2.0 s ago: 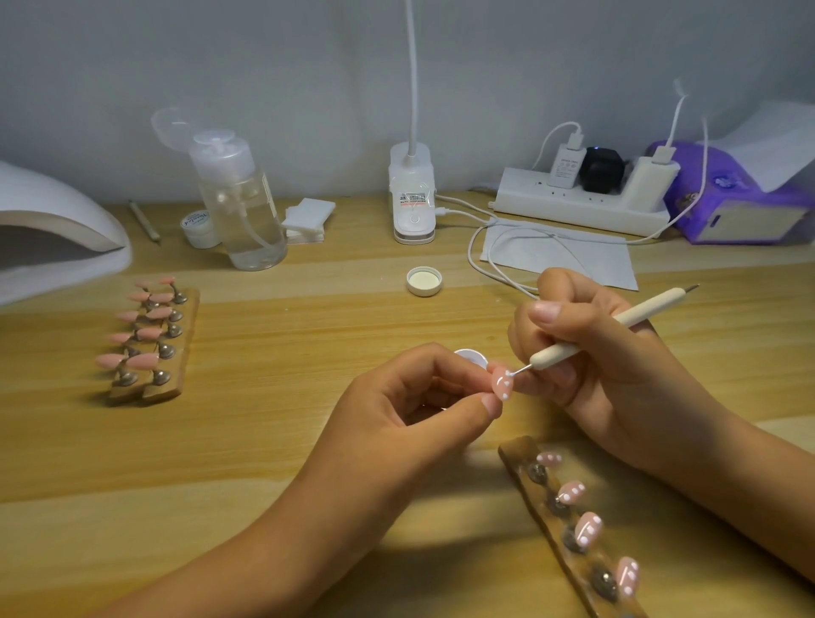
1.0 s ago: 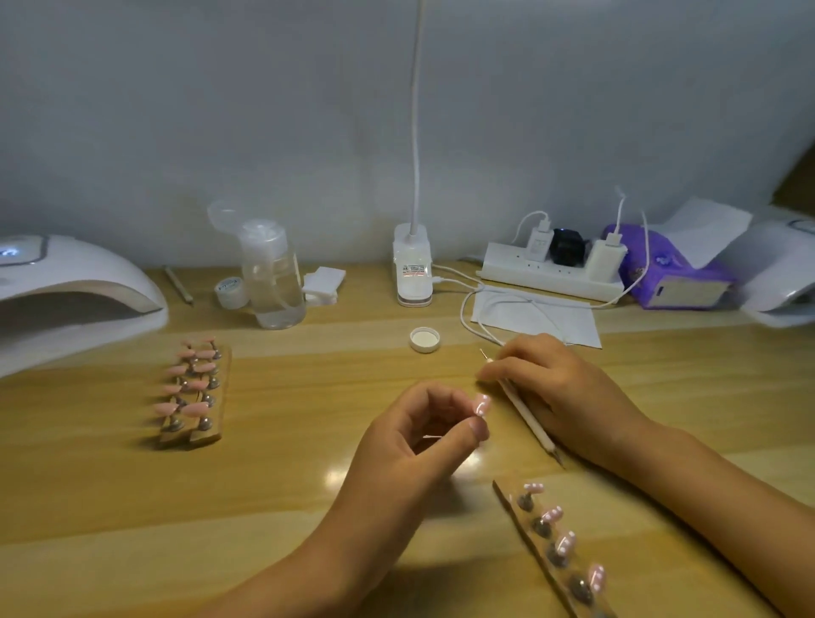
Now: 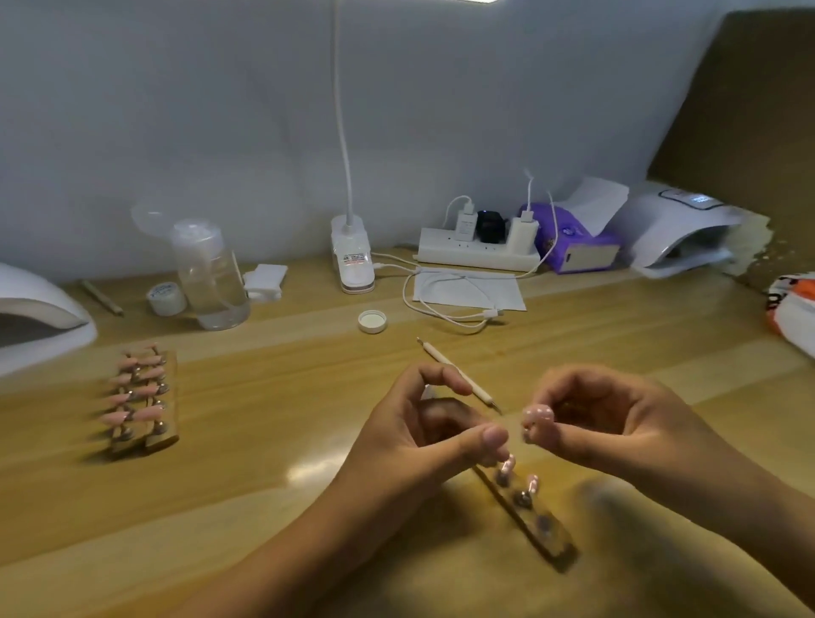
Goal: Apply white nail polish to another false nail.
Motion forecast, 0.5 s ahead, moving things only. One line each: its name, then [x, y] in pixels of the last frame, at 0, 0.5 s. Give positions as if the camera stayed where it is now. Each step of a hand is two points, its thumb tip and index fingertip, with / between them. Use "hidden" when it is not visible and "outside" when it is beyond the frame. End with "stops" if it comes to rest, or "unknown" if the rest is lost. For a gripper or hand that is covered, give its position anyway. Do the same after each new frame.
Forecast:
polka-dot pink false nail on metal stand: [537, 417] [555, 517]
left hand: [500, 438]/[469, 389] [468, 402]/[470, 380]
right hand: [537, 445]/[528, 426] [551, 529]/[547, 511]

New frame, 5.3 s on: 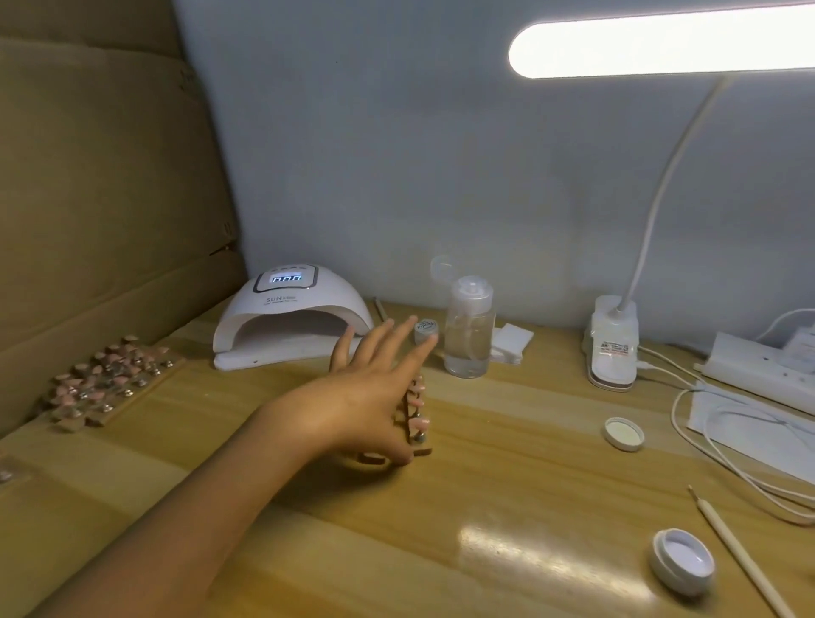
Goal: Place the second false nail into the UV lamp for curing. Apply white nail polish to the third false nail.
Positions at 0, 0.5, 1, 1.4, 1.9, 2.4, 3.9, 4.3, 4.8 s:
cream dotting tool: [742, 557] [742, 557] [742, 557] [742, 557] [742, 557] [785, 536] [771, 516] outside outside
wooden holder with pink nails: [419, 418] [425, 410] [437, 396] [454, 405] [570, 516] outside stops
small pink false nail on metal stand: hidden hidden hidden [426, 367] [527, 454] [549, 507] [677, 543] [692, 547] [707, 569]
pink false nail on metal stand: hidden hidden hidden [437, 377] [544, 472] outside stops

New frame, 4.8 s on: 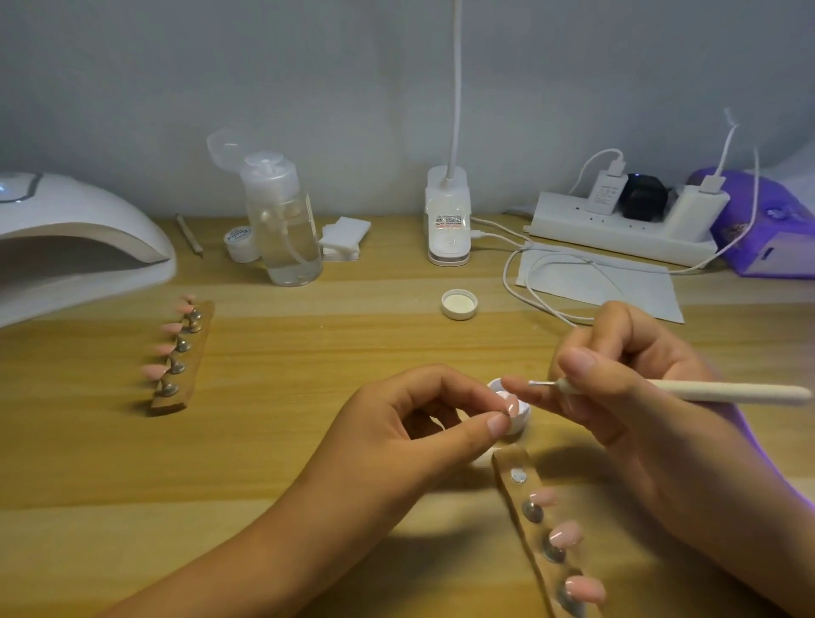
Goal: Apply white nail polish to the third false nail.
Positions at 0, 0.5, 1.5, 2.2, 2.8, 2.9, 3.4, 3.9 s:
cream dotting tool: [681, 391] [669, 397] [627, 344] [651, 327] [669, 391] [667, 392] [662, 395] [661, 397]
right hand: [564, 383]/[606, 390] [559, 390]/[600, 403] [553, 354]/[541, 374] [556, 344]/[572, 350] [575, 379]/[602, 390] [571, 381]/[599, 392] [548, 383]/[591, 394] [556, 379]/[589, 394]

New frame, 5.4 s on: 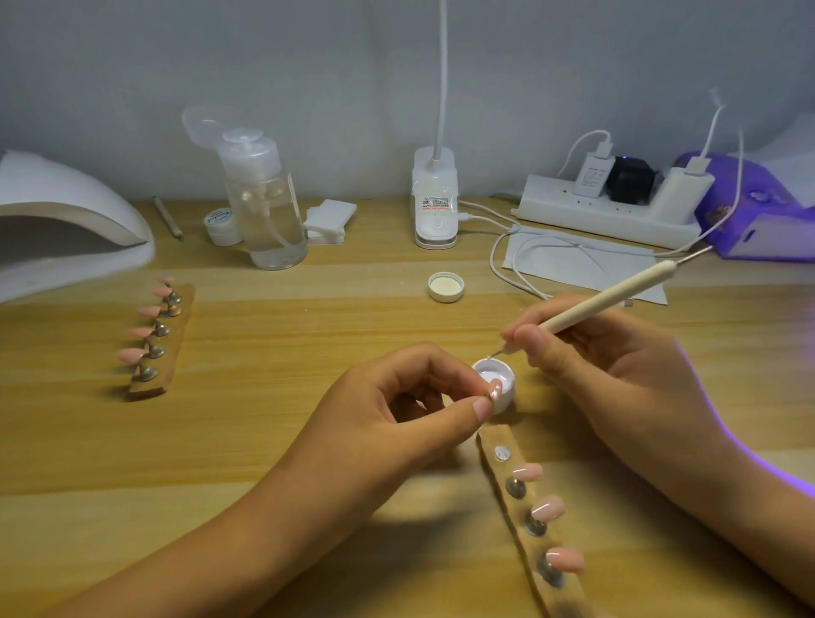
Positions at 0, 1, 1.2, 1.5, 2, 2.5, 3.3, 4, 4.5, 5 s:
cream dotting tool: [592, 307] [656, 344] [653, 360] [648, 361] [644, 365] [644, 365] [655, 320] [581, 307] [563, 326] [572, 315]
small pink false nail on metal stand: [494, 389] [496, 399] [499, 399] [499, 400] [500, 401] [500, 401] [496, 420] [514, 437] stops
pink false nail on metal stand: [523, 477] [523, 477] [523, 477] [523, 477] [523, 477] [523, 477] [523, 477] [523, 477] [528, 472] [540, 485]
left hand: [495, 412]/[492, 407] [500, 418]/[504, 404] [502, 418]/[504, 405] [502, 418]/[505, 409] [501, 420]/[507, 407] [502, 421]/[504, 408] [512, 438]/[508, 429] [531, 483]/[515, 471] [531, 481]/[539, 474] [541, 475]/[544, 470]
right hand: [520, 338]/[503, 333] [570, 332]/[608, 349] [556, 345]/[594, 366] [553, 351]/[590, 367] [543, 354]/[581, 368] [543, 354]/[585, 369] [590, 288]/[585, 289] [518, 341]/[508, 339] [506, 364]/[497, 368] [509, 351]/[506, 353]

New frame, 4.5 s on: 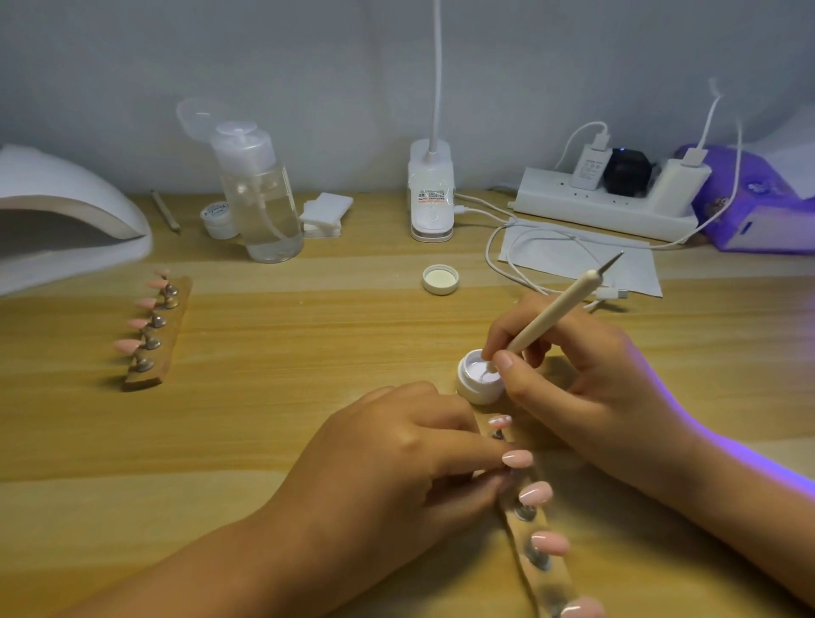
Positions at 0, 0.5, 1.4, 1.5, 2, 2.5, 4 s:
cream dotting tool: [551, 316] [561, 304] [641, 353] [641, 353] [636, 358] [633, 361] [555, 307]
pink false nail on metal stand: [516, 460] [527, 473] [491, 386] [493, 387] [492, 390] [489, 390] [485, 381]
left hand: [518, 468]/[527, 462] [528, 462]/[532, 458] [486, 411]/[481, 403] stops
right hand: [495, 353]/[487, 358] [498, 341]/[496, 343] [533, 342]/[578, 361] [534, 345]/[575, 361] [529, 351]/[572, 366] [526, 355]/[563, 364] [495, 336]/[491, 340]

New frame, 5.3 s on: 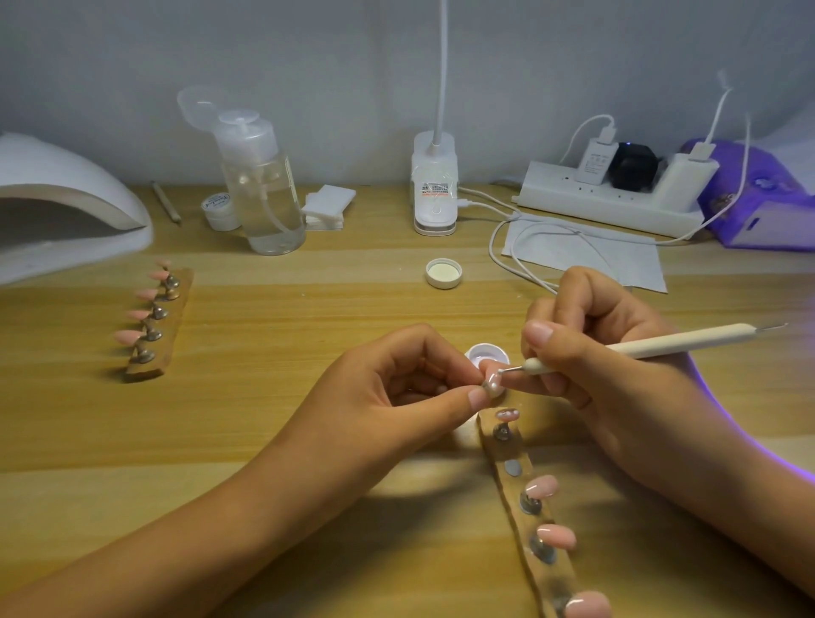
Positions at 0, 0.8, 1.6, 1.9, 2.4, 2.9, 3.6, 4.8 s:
cream dotting tool: [639, 349] [635, 349] [582, 297] [562, 310] [643, 275] [644, 338] [632, 344] [627, 346]
right hand: [525, 339]/[568, 350] [533, 341]/[567, 355] [515, 308]/[505, 335] [502, 327]/[492, 350] [552, 293]/[569, 296] [532, 335]/[588, 344] [530, 335]/[568, 353] [526, 338]/[566, 353]

